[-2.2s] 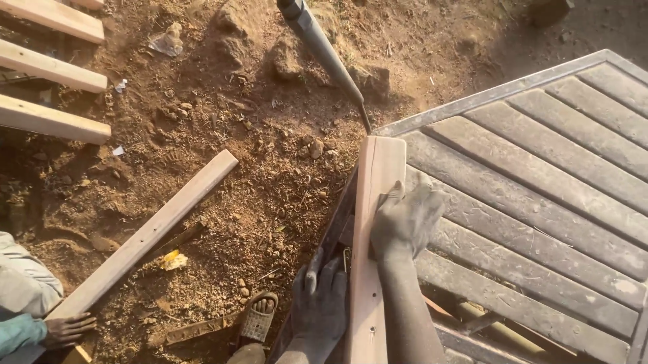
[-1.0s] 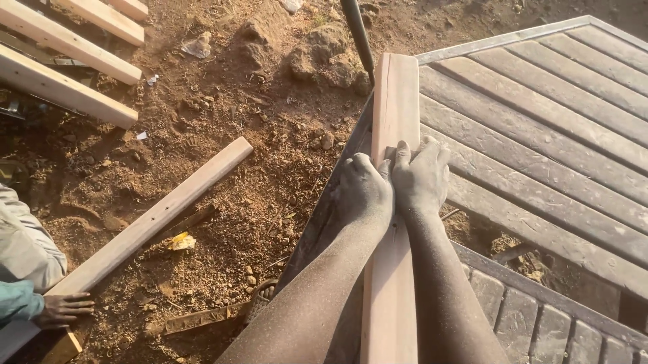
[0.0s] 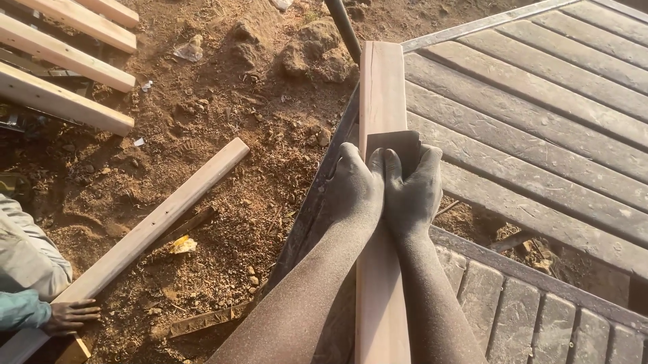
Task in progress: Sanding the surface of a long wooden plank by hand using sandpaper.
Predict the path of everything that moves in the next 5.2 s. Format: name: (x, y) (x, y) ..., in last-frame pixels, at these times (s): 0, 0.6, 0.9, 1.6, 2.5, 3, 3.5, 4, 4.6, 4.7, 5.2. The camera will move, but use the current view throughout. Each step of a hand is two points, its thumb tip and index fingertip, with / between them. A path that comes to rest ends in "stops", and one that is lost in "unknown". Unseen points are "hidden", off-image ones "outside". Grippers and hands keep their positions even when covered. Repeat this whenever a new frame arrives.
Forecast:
dark folded sandpaper: (393, 148) (390, 155) (390, 156) (394, 119) (387, 203) (408, 236) (384, 187) (383, 185) (386, 179) (387, 174) (391, 147)
left hand: (381, 149)/(362, 160) (374, 152)/(367, 166) (377, 150)/(365, 169) (382, 122)/(354, 126) (372, 213)/(355, 213) (401, 223)/(384, 223) (378, 185)/(369, 209) (381, 183)/(366, 202) (387, 176)/(372, 190) (389, 168)/(375, 181) (388, 148)/(357, 153)
right hand: (390, 151)/(413, 155) (384, 155)/(410, 165) (387, 154)/(409, 168) (390, 123)/(416, 132) (413, 193)/(436, 190) (421, 224)/(427, 228) (389, 198)/(405, 187) (390, 196)/(407, 181) (391, 196)/(394, 187) (395, 186)/(397, 182) (398, 170)/(397, 146)

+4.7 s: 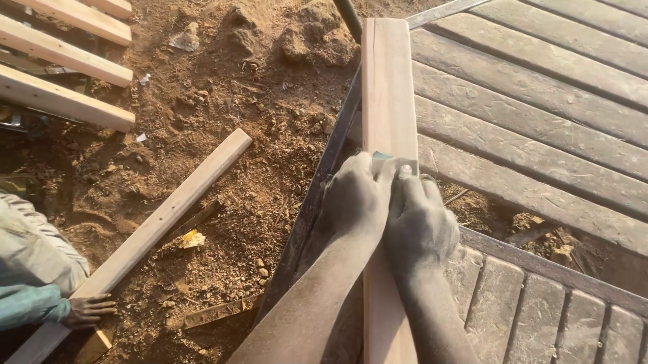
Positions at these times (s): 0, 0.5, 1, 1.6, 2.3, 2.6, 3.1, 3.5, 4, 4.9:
dark folded sandpaper: (394, 165) (397, 134) (386, 112) (378, 112) (401, 84) (389, 121) (397, 95) (392, 106) (394, 79) (409, 173)
left hand: (395, 158)/(380, 172) (395, 135)/(360, 141) (393, 102)/(355, 106) (384, 96)/(343, 99) (398, 68)/(355, 72) (392, 97)/(350, 93) (399, 77)/(348, 71) (395, 94)/(350, 92) (374, 90)/(342, 89) (414, 162)/(395, 119)
right hand: (402, 177)/(405, 173) (406, 159)/(405, 132) (399, 146)/(404, 110) (398, 140)/(394, 96) (412, 121)/(410, 76) (403, 147)/(402, 104) (406, 129)/(404, 88) (402, 133)/(405, 100) (385, 128)/(391, 101) (411, 214)/(410, 166)

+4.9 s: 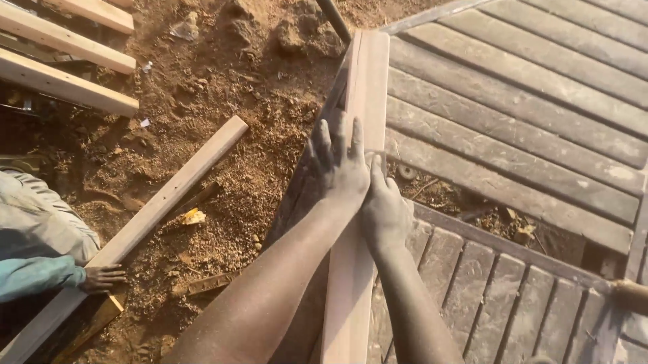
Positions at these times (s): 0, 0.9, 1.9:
dark folded sandpaper: (373, 161) (352, 276) (331, 312)
left hand: (376, 152)/(359, 119) (355, 268)/(333, 238) (334, 307)/(316, 301)
right hand: (375, 193)/(375, 155) (357, 306)/(360, 268) (340, 343)/(342, 307)

